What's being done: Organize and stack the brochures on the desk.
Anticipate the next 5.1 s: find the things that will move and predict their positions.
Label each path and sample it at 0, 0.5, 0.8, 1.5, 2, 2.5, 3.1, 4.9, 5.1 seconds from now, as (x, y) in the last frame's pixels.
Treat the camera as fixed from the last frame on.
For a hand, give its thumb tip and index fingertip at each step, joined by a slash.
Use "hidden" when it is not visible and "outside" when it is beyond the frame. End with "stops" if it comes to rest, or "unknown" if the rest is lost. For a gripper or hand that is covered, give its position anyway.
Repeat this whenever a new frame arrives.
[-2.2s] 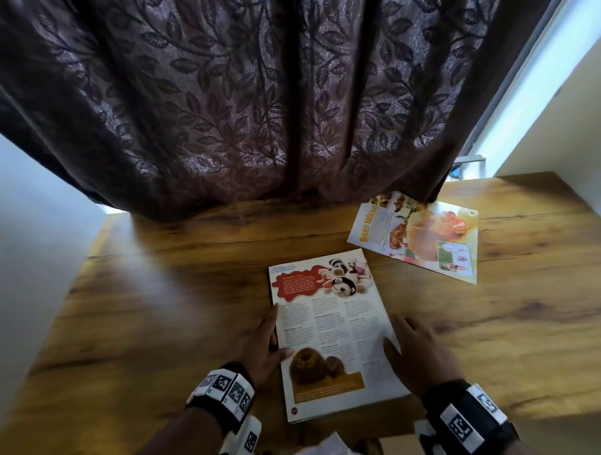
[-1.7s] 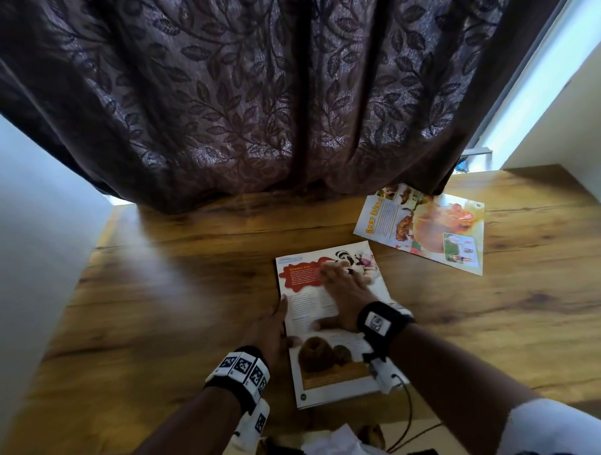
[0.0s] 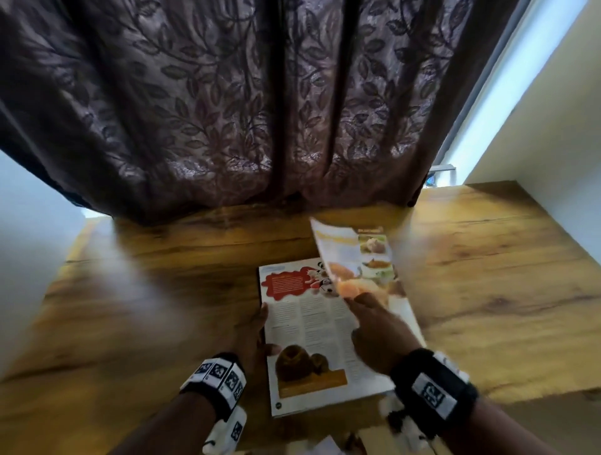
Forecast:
stack of brochures with white text page: (324, 335) (324, 335) (324, 335) (324, 335) (318, 335) (319, 332) (319, 319) (324, 275) hidden
Boar Island pig brochure: (364, 281) (309, 332) (319, 321) (316, 327) (315, 327) (316, 327) (318, 304) (322, 281) (322, 286)
left hand: (283, 319)/(279, 315) (270, 321)/(276, 317) (264, 328)/(276, 321) (280, 355)/(264, 299) (277, 355)/(264, 299) (293, 338)/(262, 317) (287, 308)/(284, 291) (291, 300)/(279, 291) (292, 285)/(283, 284)
right hand: (356, 329)/(338, 299) (345, 332)/(356, 307) (379, 349)/(382, 328) (342, 331)/(340, 303) (336, 317)/(355, 269) (364, 324)/(362, 305) (356, 307)/(363, 293) (363, 294)/(361, 286) (363, 288)/(366, 275)

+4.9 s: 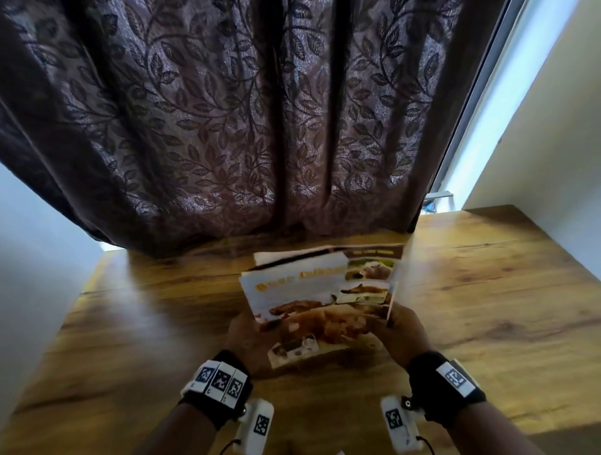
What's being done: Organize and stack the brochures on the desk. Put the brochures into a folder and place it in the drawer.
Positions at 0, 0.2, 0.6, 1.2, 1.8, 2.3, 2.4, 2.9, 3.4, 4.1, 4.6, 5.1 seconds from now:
Boar Island pig brochure: (322, 308) (322, 313) (336, 326) stops
translucent orange folder: hidden hidden hidden hidden hidden outside outside outside outside (148, 435) (231, 348) (226, 350)
left hand: (292, 327)/(281, 318) (292, 312)/(284, 312) (249, 383)/(248, 379) outside outside outside outside outside outside outside outside/(179, 453) (260, 396)/(238, 362)
right hand: (362, 320)/(360, 313) (362, 314)/(364, 302) (374, 328)/(377, 310) outside outside outside outside outside outside (240, 395)/(214, 384) (299, 353)/(280, 359) (316, 338)/(294, 324)

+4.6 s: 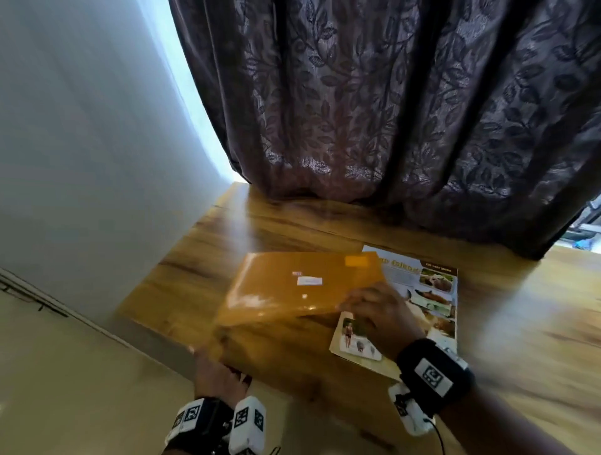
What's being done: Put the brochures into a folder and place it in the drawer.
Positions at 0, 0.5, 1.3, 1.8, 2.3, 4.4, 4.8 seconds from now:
Boar Island pig brochure: (402, 311) (402, 311) (393, 312) (396, 317) (417, 349) (341, 309) (345, 306)
translucent orange folder: (300, 284) (296, 286) (288, 276) (288, 276) (289, 277) (336, 306) (345, 301)
left hand: (211, 336)/(240, 338) (311, 324)/(302, 292) (342, 348)/(342, 308) (339, 346)/(344, 310) (314, 306)/(317, 279) (375, 301)/(367, 306) (380, 307)/(378, 312)
right hand: (356, 310)/(337, 308) (377, 310)/(360, 288) (403, 319)/(427, 330) (421, 332)/(450, 340) (451, 378)/(449, 371) (373, 306)/(366, 312) (376, 335)/(379, 341)

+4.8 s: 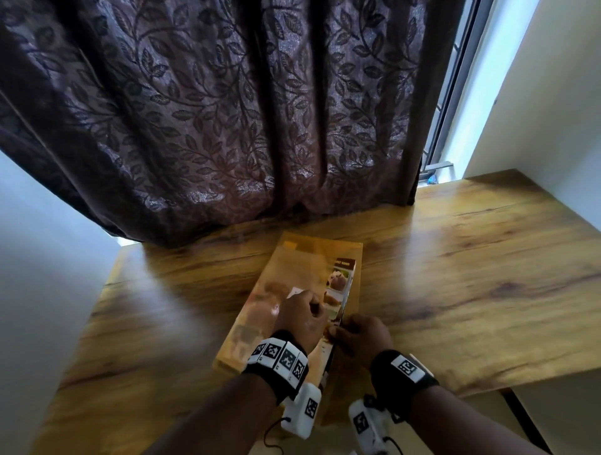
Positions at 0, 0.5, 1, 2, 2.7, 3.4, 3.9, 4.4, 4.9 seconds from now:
Boar Island pig brochure: (293, 317) (330, 352) (277, 412) outside outside outside outside outside outside
translucent orange folder: (291, 314) (316, 350) (284, 389) outside outside outside outside outside outside
wooden desk drawer: hidden hidden hidden (251, 443) outside outside outside outside outside
left hand: (322, 304)/(322, 309) (352, 336)/(346, 331) (250, 377)/(219, 369) outside outside outside outside outside outside
right hand: (330, 329)/(334, 332) (344, 309)/(352, 293) (314, 339)/(306, 322) outside outside (202, 451)/(207, 434) outside outside (297, 447)/(301, 448)

